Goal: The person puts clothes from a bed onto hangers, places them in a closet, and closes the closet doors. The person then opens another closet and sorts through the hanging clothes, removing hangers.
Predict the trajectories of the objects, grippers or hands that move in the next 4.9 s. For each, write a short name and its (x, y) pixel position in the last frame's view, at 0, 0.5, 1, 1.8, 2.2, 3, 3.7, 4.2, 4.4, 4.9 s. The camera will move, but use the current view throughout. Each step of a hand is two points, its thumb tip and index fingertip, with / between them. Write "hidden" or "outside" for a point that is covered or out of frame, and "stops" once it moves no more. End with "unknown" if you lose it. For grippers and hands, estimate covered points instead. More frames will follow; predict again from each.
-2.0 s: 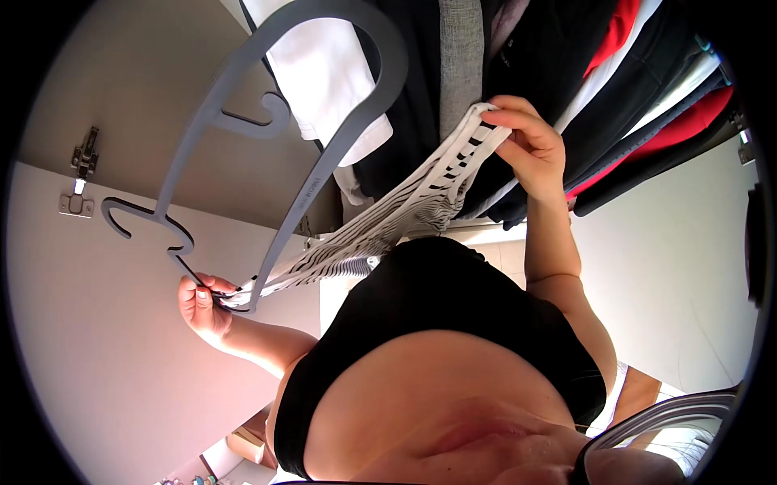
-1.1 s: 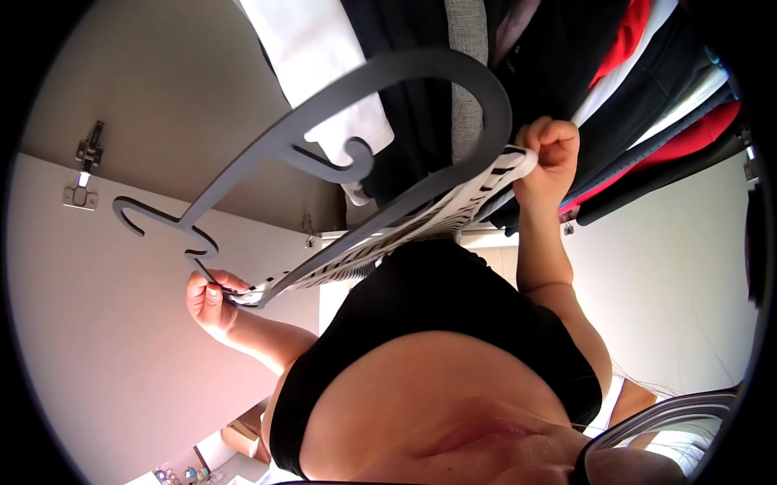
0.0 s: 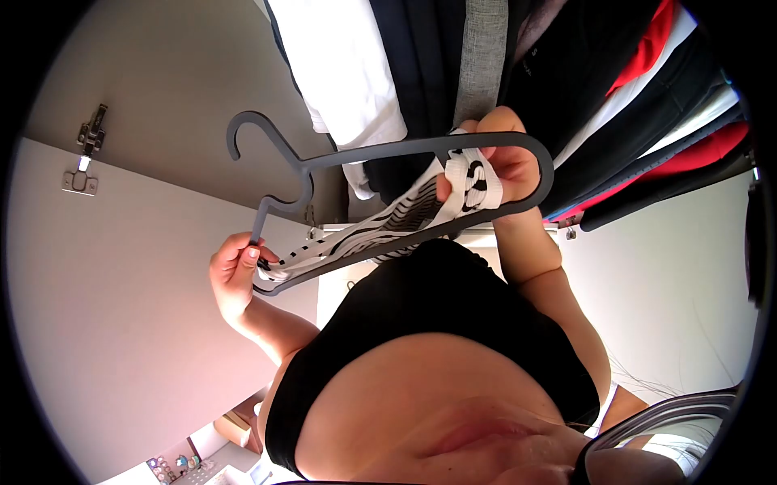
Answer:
gray plastic hanger: (370, 194) (373, 191) (381, 190) (387, 176) (398, 173) hidden hidden hidden hidden hidden
black-and-white striped tank top: (401, 218) (402, 214) (416, 223) (407, 235) (419, 231) (206, 270) (276, 13) outside hidden hidden
right hand: (469, 195)/(470, 130) (462, 172)/(452, 159) (474, 182)/(458, 160) (481, 176)/(464, 108) (474, 153)/(462, 138) unknown

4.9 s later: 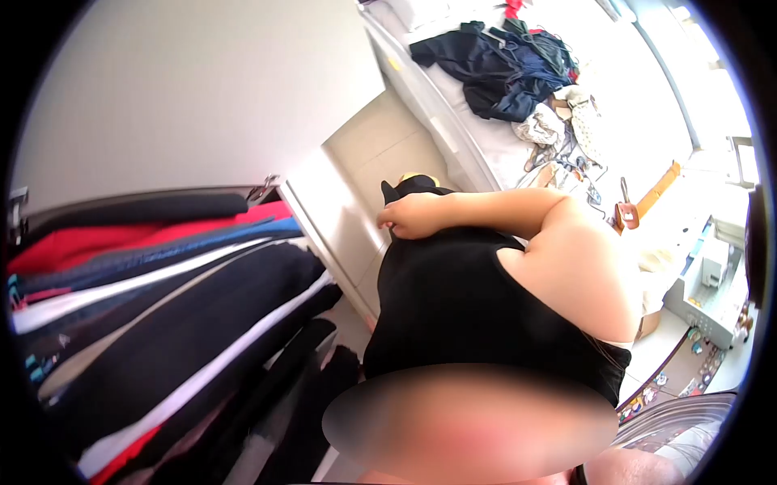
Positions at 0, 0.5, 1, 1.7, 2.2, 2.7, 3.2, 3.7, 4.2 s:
black T-shirt on a hanger: (464, 58) (464, 58) (464, 58) (470, 55) (492, 58) (455, 86) (445, 94) (436, 122) (420, 144)
left hand: (329, 345)/(319, 344) (376, 214)/(373, 214) (395, 147)/(393, 146) (457, 122)/(454, 120) (481, 69)/(479, 58) (468, 77)/(460, 76) (460, 96)/(455, 95) (482, 83)/(469, 72) (446, 113)/(450, 107)
right hand: (400, 227)/(384, 224) (445, 127)/(438, 125) (524, 94)/(526, 93) (511, 59)/(512, 59) (530, 62)/(530, 56) (515, 39)/(510, 33) (500, 50)/(501, 45) (497, 99)/(493, 89) (512, 66)/(513, 59)

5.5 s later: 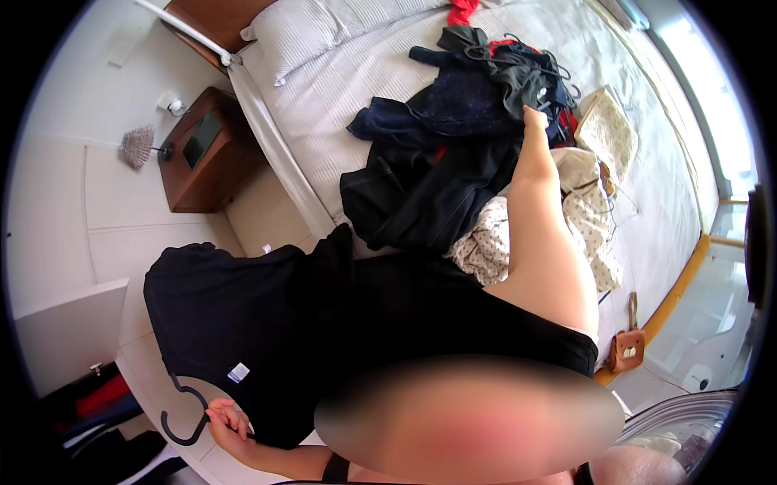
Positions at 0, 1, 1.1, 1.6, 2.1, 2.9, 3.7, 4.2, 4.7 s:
black T-shirt on a hanger: (243, 321) (246, 326) (245, 325) (245, 339) (239, 360) (203, 438) hidden hidden hidden
dark gray-green top on a hanger: (516, 73) (505, 62) (503, 58) (452, 103) (396, 92) (226, 484) outside hidden hidden
left hand: (202, 411)/(226, 405) (203, 410)/(227, 403) (204, 409)/(227, 402) (208, 414)/(231, 407) (201, 420)/(221, 409) (182, 426)/(169, 404) unknown
right hand: (519, 106)/(532, 112) (556, 82)/(557, 87) (545, 79)/(545, 80) (487, 111)/(496, 118) (531, 14)/(514, 13) (214, 373)/(212, 367) (109, 481)/(109, 475) unknown

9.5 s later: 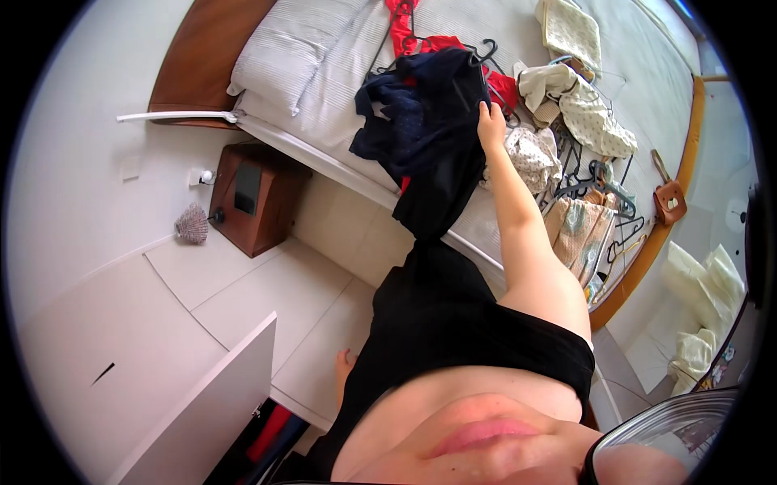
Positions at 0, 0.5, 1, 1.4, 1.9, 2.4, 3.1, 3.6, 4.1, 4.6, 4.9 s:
navy patterned dress on a hanger: (419, 112) (347, 102) (292, 222) (324, 206) (288, 269) (239, 335) (259, 329) (297, 338) (299, 325) (251, 336) (302, 367)
left hand: (357, 356)/(348, 348) (263, 327)/(229, 317) (169, 439)/(162, 416) (182, 463)/(176, 448) (214, 429)/(200, 435) (198, 472)/(191, 461) (209, 470)/(192, 459) outside outside outside (264, 462)/(254, 459)
right hand: (481, 106)/(483, 109) (449, 144)/(447, 128) (415, 123)/(384, 75) (339, 172)/(304, 143) (224, 352)/(192, 349) (227, 446)/(186, 439) (273, 481)/outside (282, 478)/outside (264, 459)/(244, 461) (221, 444)/(200, 434) (292, 407)/(268, 383)

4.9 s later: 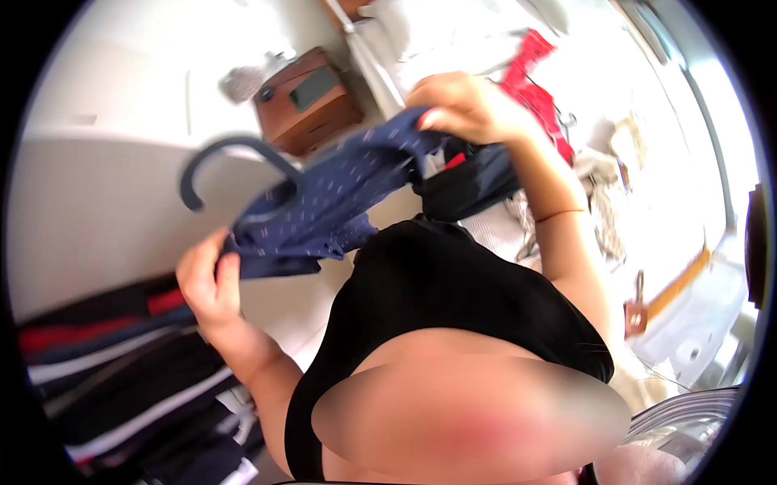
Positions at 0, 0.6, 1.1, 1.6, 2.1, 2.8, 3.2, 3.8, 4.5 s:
navy patterned dress on a hanger: (334, 194) (358, 202) (377, 159) (387, 150) (366, 172) (319, 228) (273, 293) (260, 303) (205, 472)
black jeans on a hanger: (471, 182) (485, 175) (488, 179) (493, 173) (490, 161) (313, 159) (275, 193) (327, 220) (264, 453)
left hand: (226, 247)/(217, 233) (226, 206)/(218, 197) (278, 170)/(279, 162) (301, 171)/(284, 168) (317, 186)/(282, 179) (268, 216)/(227, 209) (237, 274)/(204, 268) (239, 297)/(206, 292) (204, 475)/outside
right hand: (420, 130)/(403, 108) (543, 168)/(553, 172) (556, 171)/(555, 176) (554, 144)/(553, 148) (537, 144)/(543, 143) (404, 190)/(405, 174) (369, 252)/(354, 234) (334, 268)/(320, 251) (161, 438)/(181, 443)

